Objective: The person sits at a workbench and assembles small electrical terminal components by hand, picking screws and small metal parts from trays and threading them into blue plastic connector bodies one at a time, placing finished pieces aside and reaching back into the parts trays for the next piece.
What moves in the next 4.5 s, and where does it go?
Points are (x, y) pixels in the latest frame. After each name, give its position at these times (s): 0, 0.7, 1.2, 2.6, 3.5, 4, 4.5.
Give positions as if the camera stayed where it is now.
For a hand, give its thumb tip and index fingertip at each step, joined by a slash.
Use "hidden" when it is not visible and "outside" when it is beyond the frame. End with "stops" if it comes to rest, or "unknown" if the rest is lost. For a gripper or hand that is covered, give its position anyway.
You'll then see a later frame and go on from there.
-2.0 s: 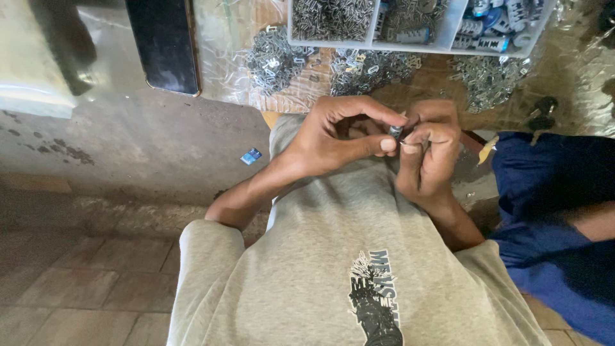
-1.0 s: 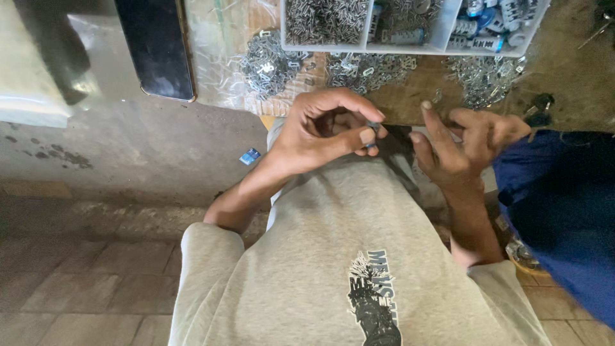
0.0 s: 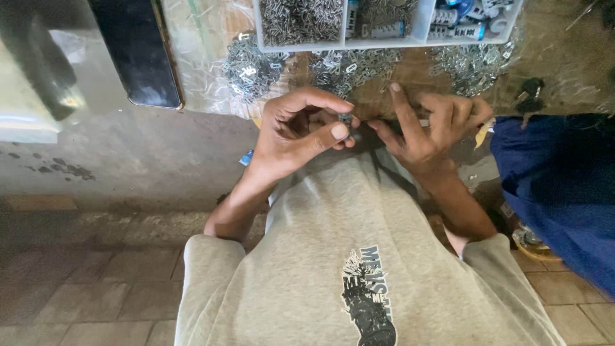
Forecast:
grey slotted cylinder with blue cap: (345, 126) (363, 132) (354, 140) (245, 116) (267, 135) (293, 153) (261, 129)
left hand: (341, 129)/(346, 107) (358, 139)/(365, 120) (347, 146)/(353, 131) (241, 116)/(233, 100) (260, 138)/(261, 117) (290, 162)/(292, 145) (257, 133)/(255, 110)
right hand: (372, 125)/(398, 93) (370, 122)/(377, 125) (369, 127)/(379, 105) (309, 137)/(308, 103) (283, 150)/(282, 150) (278, 161)/(293, 141) (286, 140)/(282, 133)

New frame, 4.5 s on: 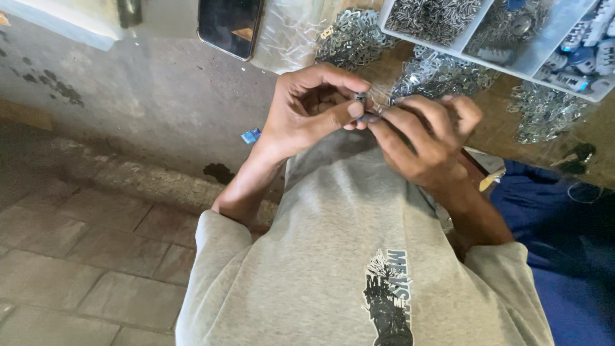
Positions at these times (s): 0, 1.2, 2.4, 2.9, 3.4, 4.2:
grey slotted cylinder with blue cap: (361, 106) (433, 128) (437, 145) (563, 97) hidden hidden
black-headed keys on a ring: (578, 159) (578, 159) (442, 148) (521, 150) hidden hidden
left hand: (356, 108)/(363, 86) (427, 139)/(437, 115) (422, 147)/(438, 132) (413, 131)/(408, 110) (481, 104)/(489, 82) (590, 59)/(582, 33)
right hand: (369, 125)/(373, 117) (588, 169)/outside (421, 186)/(463, 154) outside/(569, 145) unknown

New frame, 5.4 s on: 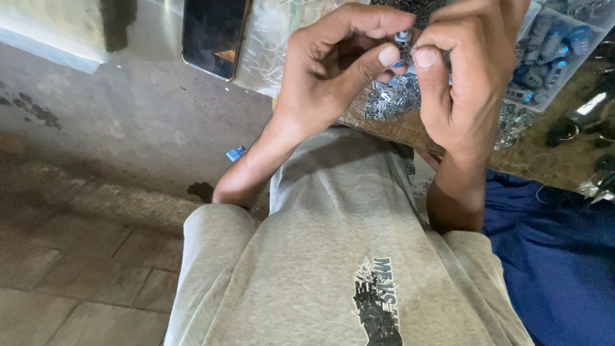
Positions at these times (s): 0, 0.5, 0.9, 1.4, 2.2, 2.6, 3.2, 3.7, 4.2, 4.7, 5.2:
grey slotted cylinder with blue cap: (403, 49) (410, 57) (403, 45) (378, 30) (410, 55) (403, 61) (405, 64) (398, 59) (375, 45) (387, 45) (398, 54)
left hand: (394, 54)/(398, 24) (402, 64)/(406, 37) (390, 51)/(393, 26) (370, 39)/(366, 24) (398, 64)/(406, 42) (393, 64)/(398, 40) (396, 72)/(402, 53) (387, 66)/(388, 44) (365, 51)/(363, 31) (373, 51)/(374, 30) (389, 60)/(394, 34)
right hand: (417, 42)/(426, 45) (420, 41)/(438, 54) (425, 38)/(442, 32) (443, 25)/(442, 2) (415, 70)/(425, 59) (416, 66)/(425, 61) (410, 75)/(429, 66) (414, 57)/(421, 61) (425, 46)/(438, 23) (433, 44)/(431, 34) (420, 59)/(427, 56)

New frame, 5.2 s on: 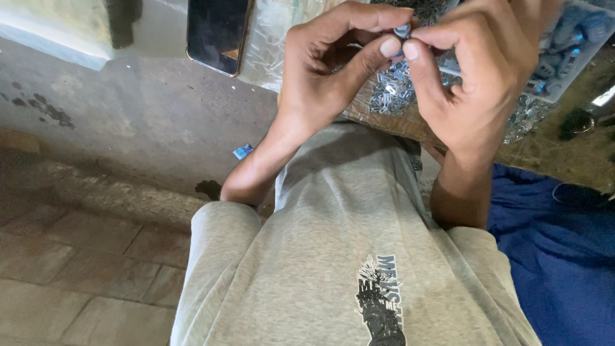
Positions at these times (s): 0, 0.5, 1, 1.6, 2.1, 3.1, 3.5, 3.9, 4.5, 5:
grey slotted cylinder with blue cap: (401, 41) (404, 48) (405, 53) (404, 48) (394, 54) (415, 112) (420, 115) (435, 122) (428, 122) (434, 144)
left hand: (392, 48)/(396, 21) (398, 51)/(402, 26) (400, 56)/(408, 31) (397, 53)/(402, 32) (375, 50)/(386, 28) (408, 115)/(411, 96) (414, 115)/(417, 97) (429, 123)/(435, 104) (422, 124)/(429, 106) (428, 144)/(439, 130)
right hand: (423, 46)/(431, 43) (423, 40)/(430, 39) (432, 47)/(434, 49) (425, 60)/(433, 54) outside (574, 142)/(578, 132) (481, 151)/(495, 136) (466, 146)/(483, 128) (452, 147)/(469, 141) (452, 155)/(465, 159)

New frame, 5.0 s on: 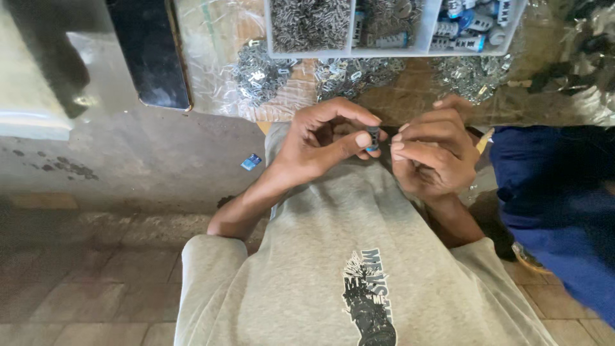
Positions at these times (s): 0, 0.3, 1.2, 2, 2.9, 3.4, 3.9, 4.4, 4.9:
grey slotted cylinder with blue cap: (372, 138) (363, 136) (326, 137) (306, 152) (273, 142) (250, 138) (267, 141) (256, 135) (258, 136)
left hand: (365, 140)/(373, 123) (358, 144)/(365, 122) (323, 143)/(326, 125) (299, 155)/(301, 142) (269, 148)/(268, 129) (248, 136)/(246, 121) (262, 143)/(263, 123) (257, 138)/(253, 122) (256, 138)/(252, 120)
right hand: (391, 146)/(402, 149) (364, 139)/(388, 154) (362, 131)/(364, 133) (309, 150)/(322, 117) (268, 143)/(271, 139) (273, 133)/(276, 101) (266, 139)/(260, 142) (277, 118)/(270, 102) (278, 135)/(281, 133)

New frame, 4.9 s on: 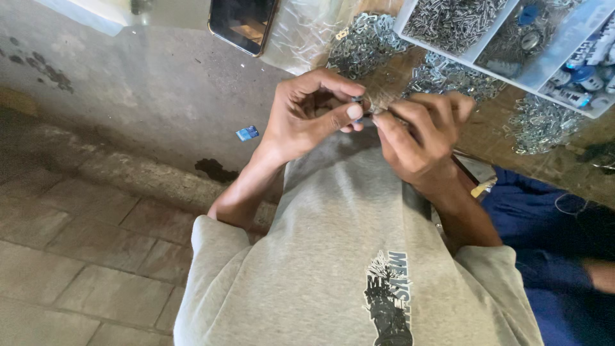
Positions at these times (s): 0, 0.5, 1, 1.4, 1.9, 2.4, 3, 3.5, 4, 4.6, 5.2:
grey slotted cylinder with blue cap: (357, 110) (375, 118) (364, 116) (374, 116) (397, 122) (419, 117) (456, 145) (440, 147) hidden hidden hidden
black-headed keys on a ring: hidden hidden hidden hidden hidden hidden (484, 152) (477, 165) hidden hidden hidden
left hand: (354, 111)/(358, 91) (369, 122)/(378, 101) (362, 119)/(368, 99) (367, 122)/(374, 100) (391, 131)/(400, 108) (417, 128)/(420, 104) (447, 158)/(464, 136) (425, 157)/(434, 133) (455, 99)/(456, 84) outside (603, 35)/outside
right hand: (372, 116)/(379, 115) (381, 121)/(388, 120) (371, 124)/(398, 83) (387, 130)/(394, 127) (401, 131)/(423, 147) (592, 173)/(612, 160) (497, 149)/(480, 128) (494, 188)/(458, 157) outside outside outside

